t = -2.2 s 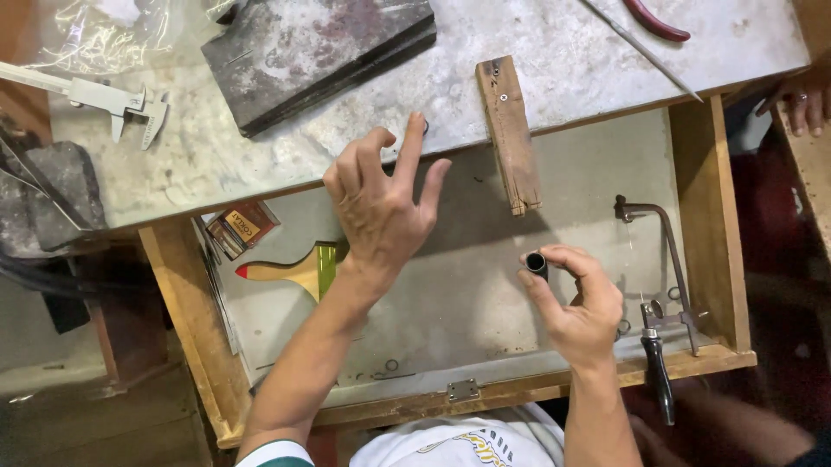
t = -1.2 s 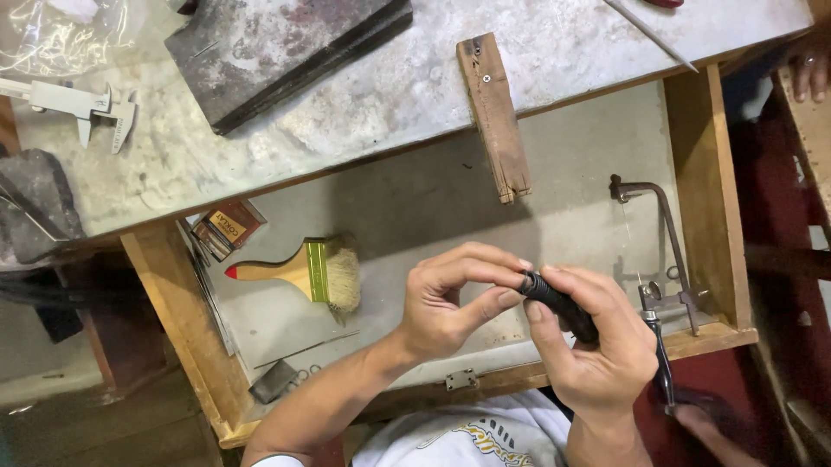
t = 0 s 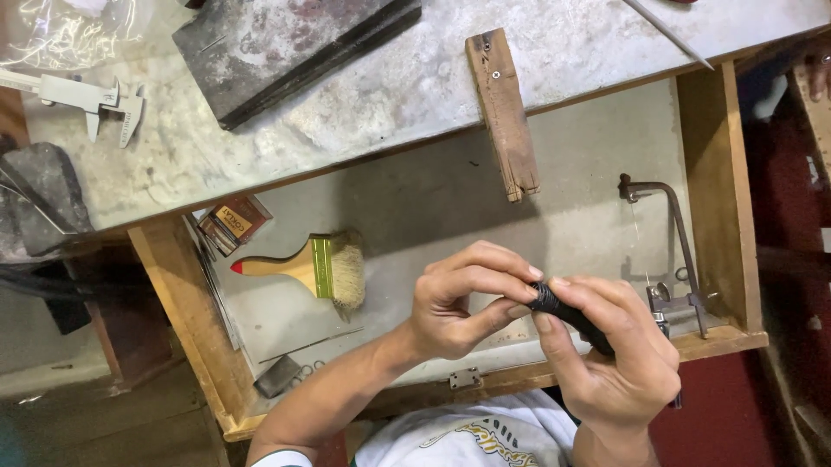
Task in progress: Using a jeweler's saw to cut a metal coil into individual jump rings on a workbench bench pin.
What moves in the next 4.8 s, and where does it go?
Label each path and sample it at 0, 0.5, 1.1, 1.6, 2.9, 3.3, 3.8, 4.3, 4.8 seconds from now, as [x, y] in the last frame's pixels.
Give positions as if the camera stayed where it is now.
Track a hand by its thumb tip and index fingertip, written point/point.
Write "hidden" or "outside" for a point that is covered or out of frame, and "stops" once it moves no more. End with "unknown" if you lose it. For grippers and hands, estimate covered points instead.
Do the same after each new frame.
dark metal wire coil: [569, 315] [569, 318] [568, 319] [566, 320] [541, 303] [535, 318] [525, 326] [539, 292] [540, 286]
thin metal needle file: [661, 29] [661, 29] [661, 29] [661, 29] [685, 31] [653, 38] [780, 129] [670, 440] [638, 415]
left hand: [528, 307]/[529, 295] [525, 308]/[528, 298] [525, 304]/[527, 295] [516, 305]/[524, 295] [500, 297]/[505, 290] [487, 313]/[496, 301] [480, 322]/[491, 311] [506, 285]/[513, 276] [517, 285]/[522, 277]
right hand: [545, 308]/[561, 289] [542, 309]/[558, 290] [542, 309]/[559, 290] [539, 311]/[559, 286] [714, 62]/[709, 49] [694, 80]/[691, 67] [726, 181]/[741, 180] [596, 325]/[623, 340] [570, 307]/[575, 307]

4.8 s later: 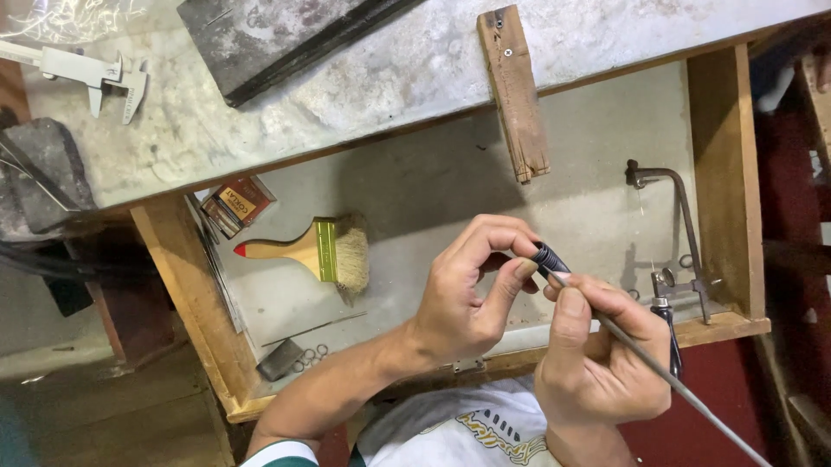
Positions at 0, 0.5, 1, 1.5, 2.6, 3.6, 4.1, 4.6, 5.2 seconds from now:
dark metal wire coil: [551, 262] [552, 258] [551, 257] [550, 257] [556, 261] [557, 285] [558, 311] [550, 323] [546, 324]
thin metal needle file: [662, 372] [662, 367] [661, 363] [663, 364] [670, 372] [701, 371] [682, 24] [634, 25] [634, 25]
left hand: [527, 261]/[532, 254] [530, 263]/[535, 253] [530, 262]/[535, 252] [529, 262]/[535, 253] [537, 265]/[541, 257] [532, 263]/[537, 263] [530, 282]/[536, 278] [519, 292]/[529, 286] [519, 301]/[533, 300]
right hand: [579, 285]/[585, 285] [576, 282]/[591, 288] [574, 279]/[588, 281] [571, 279]/[585, 281] [578, 283]/[594, 289] [626, 304]/[649, 308] [689, 47]/[677, 85] [590, 269]/[597, 241] [530, 332]/[563, 310]

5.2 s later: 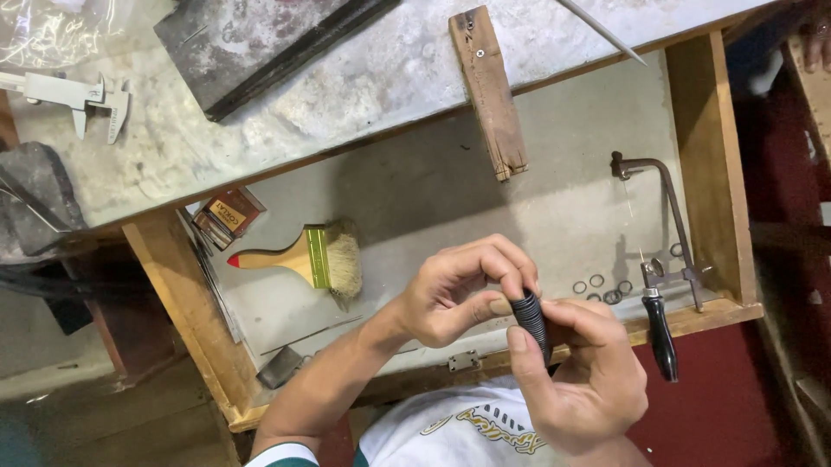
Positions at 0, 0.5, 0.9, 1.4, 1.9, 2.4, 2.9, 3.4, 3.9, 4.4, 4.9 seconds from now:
dark metal wire coil: [531, 323] [532, 325] [531, 326] [541, 299] [538, 280] [538, 269] [519, 255] [504, 209] [502, 187] [500, 179] [499, 177]
left hand: [500, 302]/[517, 299] [502, 306]/[516, 303] [505, 306]/[516, 304] [518, 280]/[528, 279] [517, 262]/[520, 258] [387, 94]/[385, 97] [498, 226]/[523, 228] [496, 210]/[498, 197] [497, 194]/[497, 160] [497, 190]/[492, 146] [497, 188]/[491, 150]
right hand: [518, 331]/[549, 307] [519, 334]/[551, 310] [519, 333]/[550, 312] [531, 303]/[554, 284] [536, 290]/[548, 272] [536, 282]/[546, 260] [524, 270]/[536, 246] [521, 230]/[537, 207] [508, 202]/[524, 193] [513, 192]/[526, 188] [518, 186]/[526, 188]

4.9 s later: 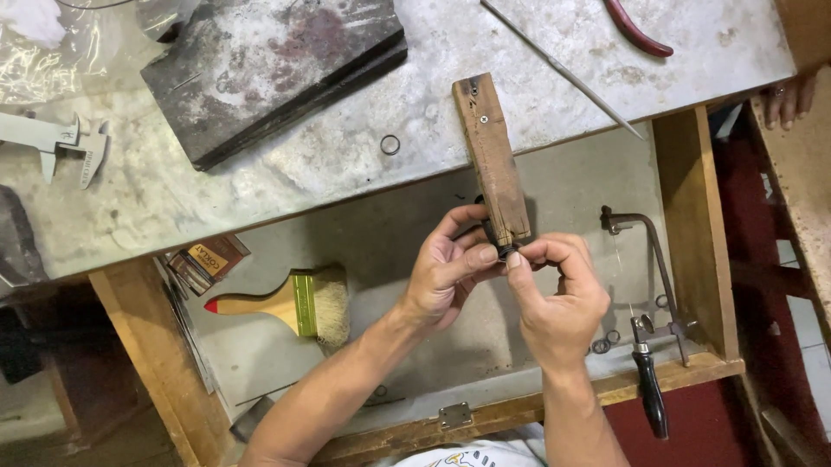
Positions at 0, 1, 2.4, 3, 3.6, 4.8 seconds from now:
jeweler's saw with black handle: [656, 311] [656, 311] [614, 282] [540, 258] [538, 264] [523, 271]
right hand: [516, 251]/[525, 252] [514, 246]/[524, 247] [572, 336]/[588, 301] [537, 298]/[540, 268] [522, 317]/[530, 285] [518, 327]/[523, 301]

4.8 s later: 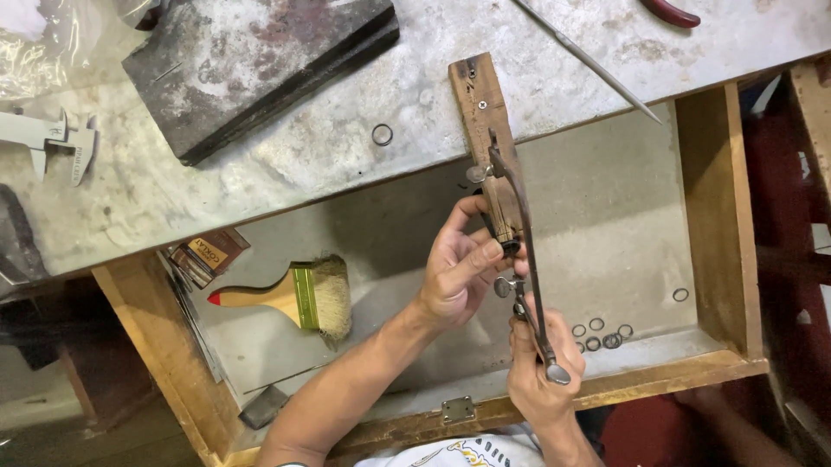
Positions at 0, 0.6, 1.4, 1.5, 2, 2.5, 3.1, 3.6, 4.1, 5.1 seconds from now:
jeweler's saw with black handle: [527, 266] [522, 269] [521, 261] [522, 261] [526, 276] [527, 272] [523, 261] [528, 291] [527, 291] [524, 267]
right hand: [520, 325]/[526, 299] [524, 346]/[532, 307] [519, 336]/[531, 307] [523, 337]/[535, 300] [524, 350]/[534, 316] [522, 344]/[535, 309] [519, 333]/[521, 305] [525, 360]/[538, 325] [527, 363]/[536, 329] [523, 342]/[535, 304]

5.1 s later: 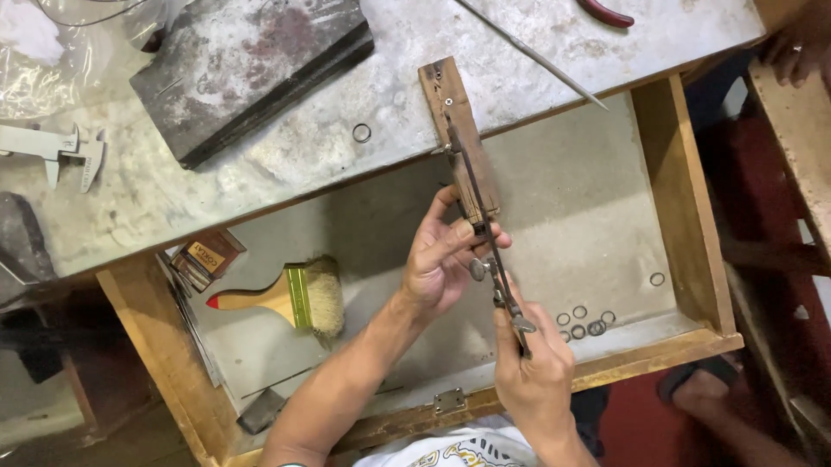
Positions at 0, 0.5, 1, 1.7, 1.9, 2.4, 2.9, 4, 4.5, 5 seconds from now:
dark metal wire coil: [478, 226] [476, 227] [477, 226] [476, 226] [478, 229] [518, 268] [547, 349] [536, 314] [540, 345] [543, 324]
jeweler's saw with black handle: [491, 243] [497, 264] [492, 248] [475, 303] [487, 309] [584, 346] [698, 321] [630, 284] stops
left hand: [467, 229]/[465, 195] [467, 230]/[466, 193] [467, 231]/[466, 195] [465, 260]/[453, 211] [467, 271]/[463, 223] [545, 317]/[548, 299] [563, 321]/[547, 317] [537, 325]/[542, 302] [376, 183]/[357, 158] [417, 231]/[420, 231]
right hand: [499, 318]/[508, 281] [505, 336]/[514, 303] [499, 323]/[502, 296] [513, 361]/[505, 327] [502, 361]/[507, 335] [556, 382]/[561, 361] [647, 359]/[664, 333] [543, 335]/[550, 308] [541, 360]/[539, 335] [528, 332]/[543, 304]

